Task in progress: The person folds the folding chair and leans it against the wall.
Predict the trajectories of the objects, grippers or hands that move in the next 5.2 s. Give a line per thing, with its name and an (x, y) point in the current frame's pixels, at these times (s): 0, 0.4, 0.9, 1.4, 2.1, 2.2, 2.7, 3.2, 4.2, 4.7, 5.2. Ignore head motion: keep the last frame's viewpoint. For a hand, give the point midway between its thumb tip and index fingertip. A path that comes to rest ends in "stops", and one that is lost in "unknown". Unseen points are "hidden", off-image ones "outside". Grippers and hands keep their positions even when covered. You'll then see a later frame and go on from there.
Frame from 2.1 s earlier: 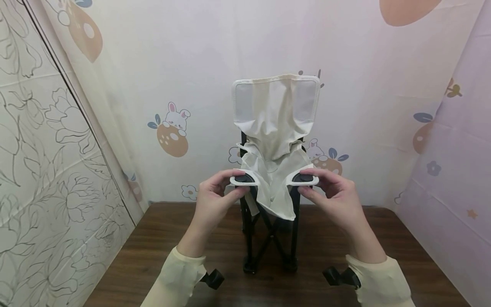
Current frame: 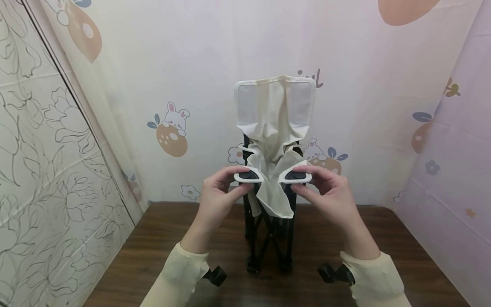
left hand: (257, 179) (258, 178) (259, 178) (260, 178) (263, 178) (263, 178) (264, 177) (265, 176) stops
right hand: (303, 181) (302, 181) (301, 180) (300, 179) (299, 179) (299, 179) (298, 178) (296, 178) (294, 178) stops

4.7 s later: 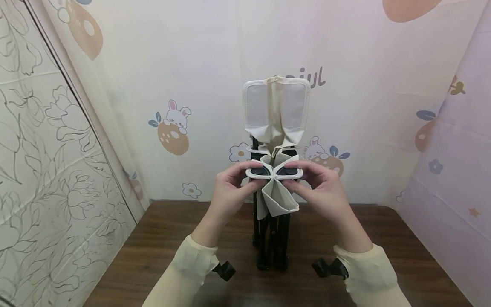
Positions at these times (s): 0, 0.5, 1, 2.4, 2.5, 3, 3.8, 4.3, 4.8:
left hand: (270, 175) (270, 174) (270, 174) (248, 196) (248, 201) (252, 223) (259, 247) (265, 257) (265, 266)
right hand: (294, 178) (294, 177) (296, 176) (312, 207) (310, 213) (303, 236) (299, 255) (297, 261) (296, 263)

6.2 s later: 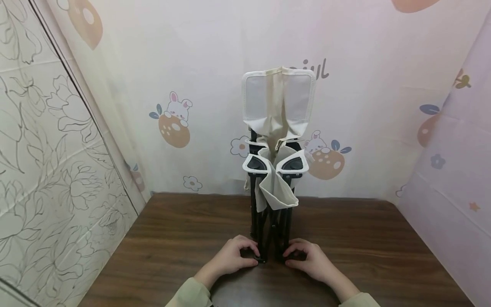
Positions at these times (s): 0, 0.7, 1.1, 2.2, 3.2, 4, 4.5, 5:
cream folding chair with black frame: (275, 162) (275, 162) (275, 162) (275, 158) (276, 155) (275, 153) stops
left hand: (265, 261) (265, 261) (266, 261) (265, 257) (266, 250) (267, 246) (266, 242) (267, 240)
right hand: (294, 261) (294, 262) (293, 261) (292, 256) (292, 251) (292, 247) (292, 244) (292, 241)

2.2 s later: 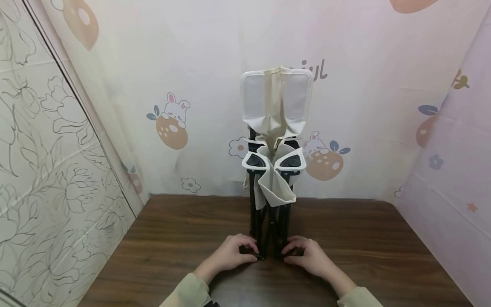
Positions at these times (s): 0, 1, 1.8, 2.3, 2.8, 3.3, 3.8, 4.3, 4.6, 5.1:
cream folding chair with black frame: (274, 159) (274, 156) (274, 154) (275, 152) stops
left hand: (264, 259) (265, 252) (266, 248) (265, 244) (266, 242) (266, 240) (266, 239) stops
right hand: (292, 258) (291, 253) (292, 249) (291, 245) (291, 243) (291, 242) (290, 241) stops

